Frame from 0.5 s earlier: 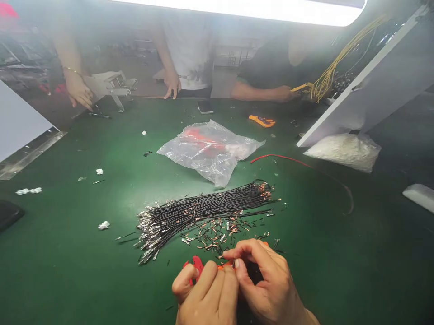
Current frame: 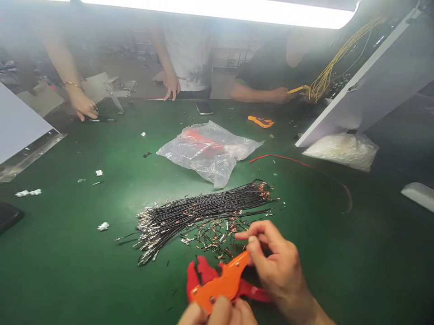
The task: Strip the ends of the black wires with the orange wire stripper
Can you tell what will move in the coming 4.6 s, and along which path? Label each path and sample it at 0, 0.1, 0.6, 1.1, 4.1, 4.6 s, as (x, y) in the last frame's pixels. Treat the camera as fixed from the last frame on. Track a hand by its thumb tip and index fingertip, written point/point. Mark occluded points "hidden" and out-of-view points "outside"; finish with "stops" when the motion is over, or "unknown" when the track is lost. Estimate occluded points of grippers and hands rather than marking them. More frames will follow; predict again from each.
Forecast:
orange and red wire stripper: (220, 286) (232, 287) (232, 287) (232, 287) hidden hidden
right hand: (250, 245)/(243, 250) (246, 248)/(237, 248) (254, 238)/(247, 230) (254, 301)/(249, 269) unknown

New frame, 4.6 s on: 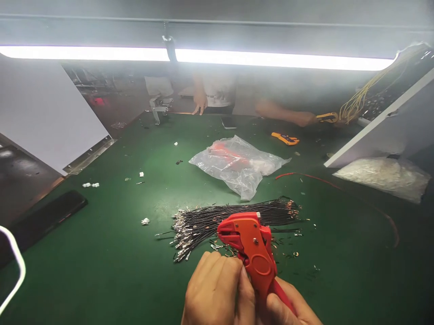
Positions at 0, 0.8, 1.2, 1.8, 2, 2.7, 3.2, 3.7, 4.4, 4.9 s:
orange and red wire stripper: hidden (297, 223) (295, 225) (303, 229) (303, 240) (290, 229) (302, 218) (319, 205) (295, 218) (338, 209)
black wire with metal terminal: hidden hidden hidden hidden (232, 200) (177, 227) (178, 229) (185, 237) (179, 215) hidden
left hand: (230, 268)/(246, 282) (225, 253)/(236, 261) (212, 241)/(223, 232) (206, 236)/(217, 240) (217, 235)/(221, 237) (227, 229)/(223, 235) (223, 228)/(221, 242) (215, 227)/(222, 240) (251, 261)/(243, 228) (228, 236)/(222, 225)

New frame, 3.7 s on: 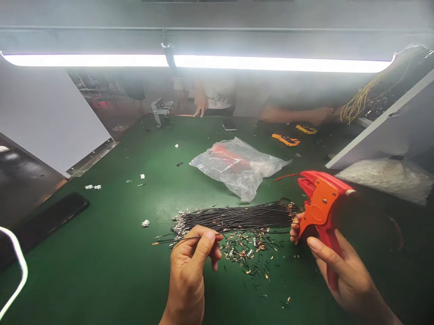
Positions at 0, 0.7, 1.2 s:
orange and red wire stripper: (320, 208) (294, 220) (338, 211)
black wire with metal terminal: (184, 239) (178, 217) hidden
left hand: (214, 229)/(222, 243) (251, 264)/(243, 230) (227, 238)/(222, 227)
right hand: (310, 235)/(300, 220) (294, 250)/(277, 241) (325, 241)/(310, 226)

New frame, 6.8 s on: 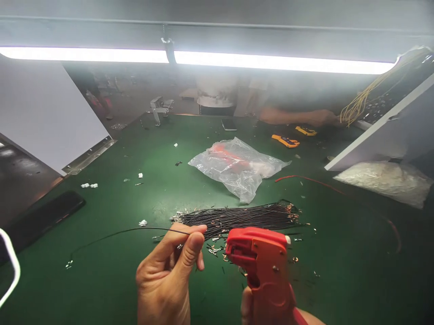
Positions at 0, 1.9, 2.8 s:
black wire with metal terminal: (139, 228) (163, 214) (168, 215)
left hand: (199, 235)/(199, 236) (200, 225)/(194, 247) (212, 232)/(212, 257)
right hand: (269, 297)/(242, 292) (271, 304)/(245, 274) (274, 312)/(247, 280)

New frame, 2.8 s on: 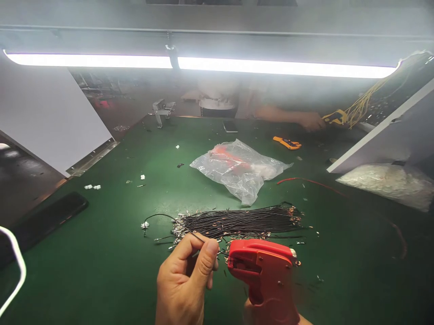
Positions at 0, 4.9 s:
orange and red wire stripper: (270, 280) (299, 244)
black wire with metal terminal: (171, 218) (189, 278)
left hand: (214, 235)/(214, 260) (233, 264)/(243, 269)
right hand: (278, 316)/(250, 284) (299, 285)/(279, 247)

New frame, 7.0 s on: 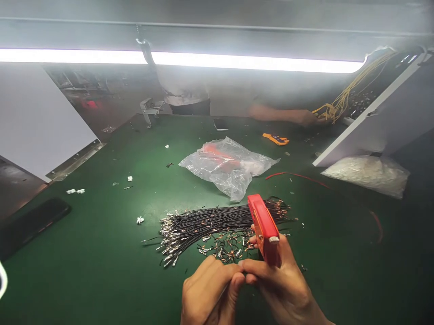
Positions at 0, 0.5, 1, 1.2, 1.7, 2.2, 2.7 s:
orange and red wire stripper: (265, 231) (262, 229) (264, 231) (263, 229) (267, 241) (264, 266) (267, 274)
black wire with metal terminal: hidden (166, 273) (163, 257) (163, 246) (156, 220) (123, 318) hidden
left hand: (239, 282)/(248, 281) (222, 242)/(224, 256) (217, 239)/(219, 256) (214, 235)/(217, 250) (194, 226)/(197, 241) (182, 274)/(189, 268) (203, 297)/(212, 305)
right hand: (251, 270)/(237, 272) (255, 263)/(243, 266) (255, 265)/(240, 267) (258, 266)/(239, 264) (298, 318)/(263, 238) outside/(252, 315) outside/(245, 299)

